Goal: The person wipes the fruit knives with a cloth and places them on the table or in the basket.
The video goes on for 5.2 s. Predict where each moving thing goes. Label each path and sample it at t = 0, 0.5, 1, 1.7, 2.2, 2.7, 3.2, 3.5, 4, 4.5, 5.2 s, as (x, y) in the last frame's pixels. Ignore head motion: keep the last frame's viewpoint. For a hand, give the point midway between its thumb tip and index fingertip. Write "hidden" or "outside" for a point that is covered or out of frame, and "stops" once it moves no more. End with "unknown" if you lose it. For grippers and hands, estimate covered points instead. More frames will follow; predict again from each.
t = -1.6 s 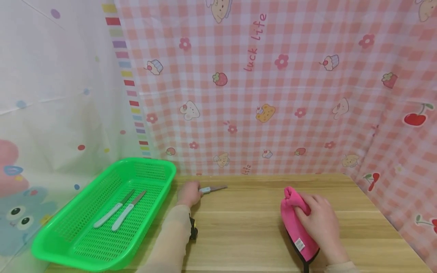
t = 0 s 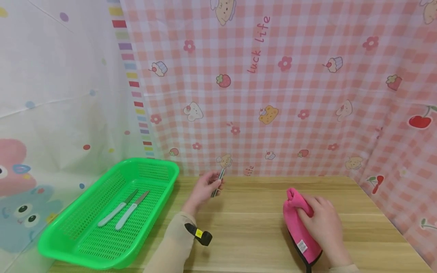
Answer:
fruit knife with light blue handle: (222, 174) (229, 179) (237, 195) (240, 203) (240, 203) (241, 203) (238, 199) (237, 200) (236, 202) stops
pink cloth with black trim: (299, 227) (293, 223) (272, 219) (259, 213) (260, 209) (264, 196) (269, 200) (262, 208) (255, 209) (254, 209) (260, 199)
left hand: (221, 176) (228, 183) (235, 198) (237, 205) (237, 205) (238, 206) (235, 203) (235, 203) (234, 203) stops
right hand: (294, 199) (288, 197) (268, 198) (251, 196) (252, 186) (259, 175) (265, 178) (257, 187) (249, 192) (248, 190) (254, 178)

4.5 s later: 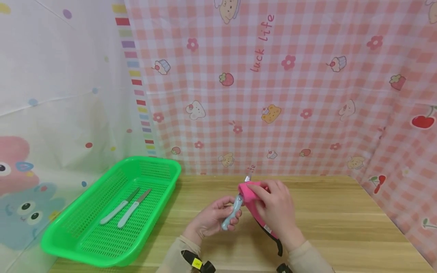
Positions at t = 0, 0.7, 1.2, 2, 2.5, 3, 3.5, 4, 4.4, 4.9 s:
fruit knife with light blue handle: (238, 202) (240, 203) (238, 202) (233, 198) (235, 200) (235, 200) (237, 202) (236, 200) (234, 199) (227, 190)
pink cloth with black trim: (257, 208) (262, 198) (268, 198) (261, 211) (253, 209) (255, 206) (263, 195) (272, 201) (271, 206) (271, 206)
left hand: (236, 203) (238, 205) (236, 204) (231, 201) (231, 203) (232, 204) (235, 205) (233, 203) (232, 202) (225, 193)
right hand: (250, 189) (256, 177) (265, 176) (256, 190) (246, 192) (248, 185) (259, 173) (271, 178) (270, 182) (271, 183)

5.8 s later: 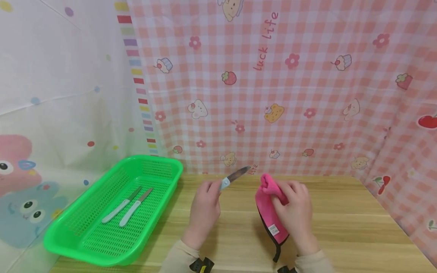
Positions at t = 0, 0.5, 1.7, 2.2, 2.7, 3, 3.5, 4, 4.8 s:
fruit knife with light blue handle: (226, 183) (234, 189) (241, 194) (239, 193) (236, 191) (237, 192) (240, 195) (241, 194) (237, 192)
pink cloth with black trim: (270, 209) (253, 217) (268, 213) (274, 210) (260, 215) (253, 218) (254, 220) (264, 215) (275, 209)
left hand: (219, 185) (226, 188) (233, 194) (230, 193) (228, 192) (228, 192) (231, 194) (233, 194) (230, 192)
right hand: (269, 185) (252, 193) (268, 187) (274, 185) (260, 190) (252, 193) (252, 193) (263, 189) (275, 185)

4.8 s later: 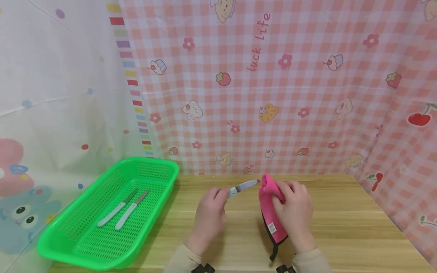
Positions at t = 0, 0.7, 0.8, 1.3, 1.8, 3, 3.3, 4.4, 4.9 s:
fruit knife with light blue handle: (233, 192) (233, 191) (234, 192) (237, 195) (238, 195) (217, 195) (204, 195) (155, 167) (141, 178)
pink cloth with black trim: (270, 209) (255, 216) (253, 217) (254, 217) (266, 212) (288, 207) (292, 211) (309, 222) (309, 224)
left hand: (226, 192) (226, 192) (227, 192) (229, 194) (230, 195) (210, 196) (197, 196) (152, 171) (140, 180)
right hand: (271, 184) (254, 190) (252, 191) (252, 192) (264, 187) (290, 182) (292, 184) (303, 196) (303, 199)

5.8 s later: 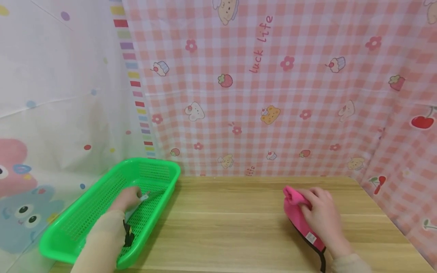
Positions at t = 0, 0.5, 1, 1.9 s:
fruit knife with light blue handle: (144, 198) (145, 205) (145, 207) (145, 212)
pink cloth with black trim: (300, 218) (293, 211) (281, 206) (265, 218)
right hand: (293, 194) (286, 188) (272, 189) (250, 209)

